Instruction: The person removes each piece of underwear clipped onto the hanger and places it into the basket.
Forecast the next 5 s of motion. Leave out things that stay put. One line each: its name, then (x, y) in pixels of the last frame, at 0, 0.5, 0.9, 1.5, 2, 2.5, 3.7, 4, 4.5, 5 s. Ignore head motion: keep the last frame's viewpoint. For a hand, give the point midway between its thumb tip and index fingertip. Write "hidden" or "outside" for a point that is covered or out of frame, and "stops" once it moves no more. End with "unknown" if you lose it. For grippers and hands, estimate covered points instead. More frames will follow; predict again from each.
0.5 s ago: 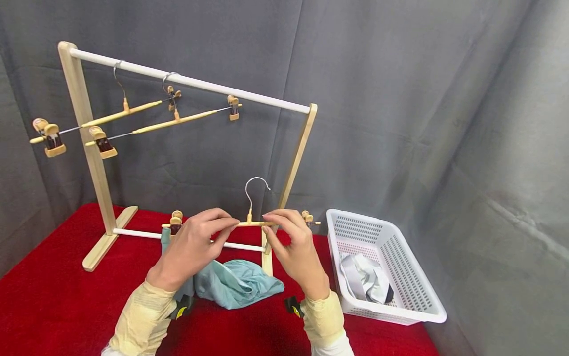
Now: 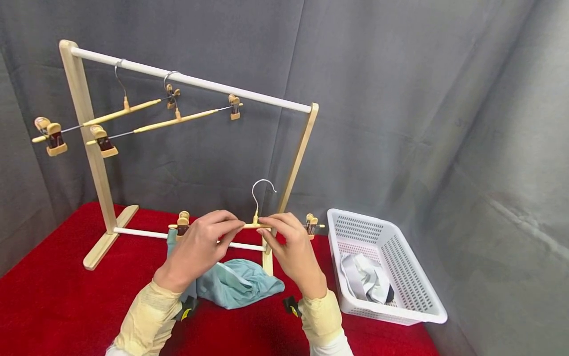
teal boxer briefs: (227, 281) (224, 282) (223, 283) (213, 277) (216, 279) (218, 279) (218, 288) stops
wooden clip hanger: (255, 225) (256, 226) (262, 225) (269, 221) (270, 222) (270, 222) (269, 223) (270, 223) (271, 223) (266, 225)
left hand: (247, 228) (248, 230) (242, 227) (212, 214) (214, 216) (216, 216) (214, 218) (215, 217) (221, 214) (241, 229)
right hand: (262, 225) (261, 226) (267, 224) (273, 222) (274, 222) (274, 222) (273, 223) (274, 223) (274, 222) (269, 225)

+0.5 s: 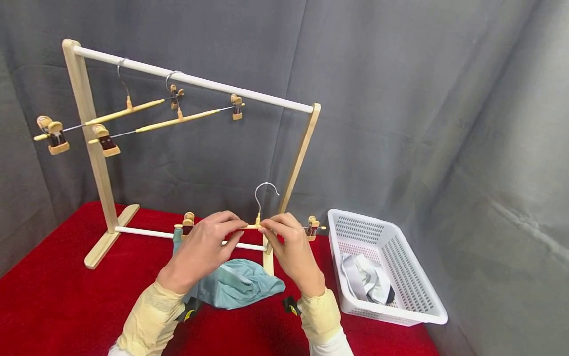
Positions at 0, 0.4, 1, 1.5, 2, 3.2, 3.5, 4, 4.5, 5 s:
teal boxer briefs: (227, 282) (226, 283) (216, 277) (218, 278) (221, 278) (221, 288) stops
wooden clip hanger: (258, 226) (264, 225) (270, 221) (271, 222) (271, 222) (270, 223) (272, 223) (272, 223) (267, 225) (255, 230)
left hand: (249, 230) (244, 226) (213, 214) (215, 216) (217, 216) (215, 218) (216, 217) (222, 214) (242, 229) (249, 233)
right hand: (263, 226) (268, 224) (274, 222) (275, 222) (275, 222) (275, 223) (275, 223) (275, 223) (271, 225) (262, 229)

